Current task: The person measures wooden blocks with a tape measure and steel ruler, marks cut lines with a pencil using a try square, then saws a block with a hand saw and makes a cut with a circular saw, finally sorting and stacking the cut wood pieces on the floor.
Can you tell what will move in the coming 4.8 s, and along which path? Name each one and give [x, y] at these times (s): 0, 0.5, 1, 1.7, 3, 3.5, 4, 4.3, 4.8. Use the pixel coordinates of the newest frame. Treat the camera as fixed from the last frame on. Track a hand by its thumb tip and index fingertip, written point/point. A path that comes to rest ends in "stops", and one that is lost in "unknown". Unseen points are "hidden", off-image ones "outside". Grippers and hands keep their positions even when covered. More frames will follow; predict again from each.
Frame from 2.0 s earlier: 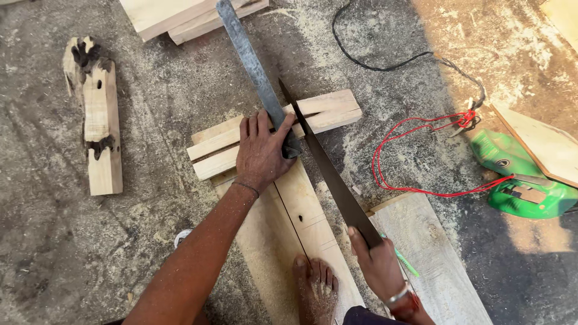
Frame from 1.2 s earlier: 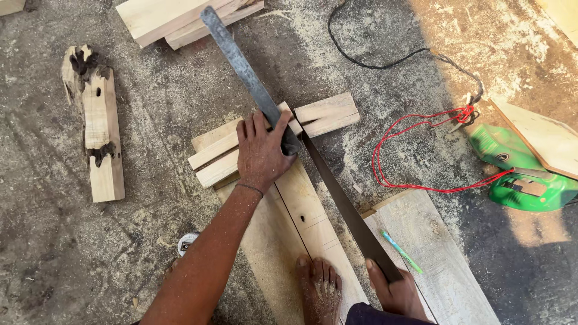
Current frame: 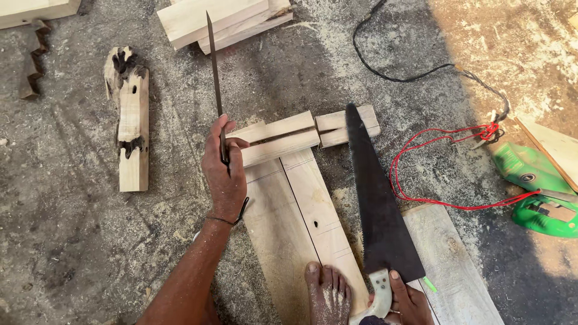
steel try square with black handle: [218, 95] [142, 140] stops
pale wood block with a dark lengthwise split: [273, 139] [273, 139] [274, 135] [269, 146] [273, 148] [276, 144] outside outside outside
left hand: [233, 147]/[224, 118] [208, 158]/[185, 146] [269, 167]/[253, 126] [249, 177]/[216, 154] [232, 166]/[213, 151] [266, 179]/[254, 130] [214, 36]/outside [232, 70]/[219, 33] [265, 166]/[258, 143]
right hand: [395, 273]/[381, 288] [397, 247]/[415, 262] [369, 153]/[371, 141] [319, 140]/[314, 119] [319, 131]/[326, 136] [319, 123]/[319, 137] [329, 136]/[327, 139] [327, 150]/[327, 156] [323, 157]/[322, 163]

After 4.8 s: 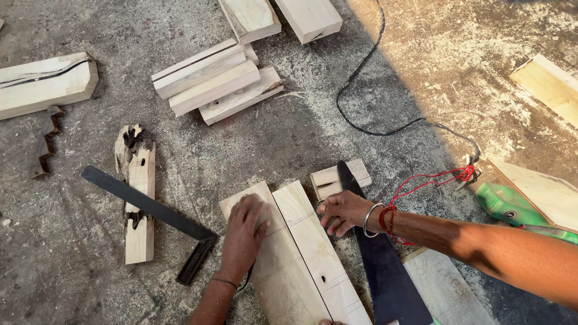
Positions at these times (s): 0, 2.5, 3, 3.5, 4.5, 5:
long yellowish wood piece: [549, 88] [549, 88] [549, 88] [549, 88] outside [538, 109]
right hand: [322, 209]/[320, 214] [354, 104]/[348, 101] [346, 196]/[345, 193] [366, 191]/[366, 187] [542, 105]/outside [511, 121]/[521, 110]

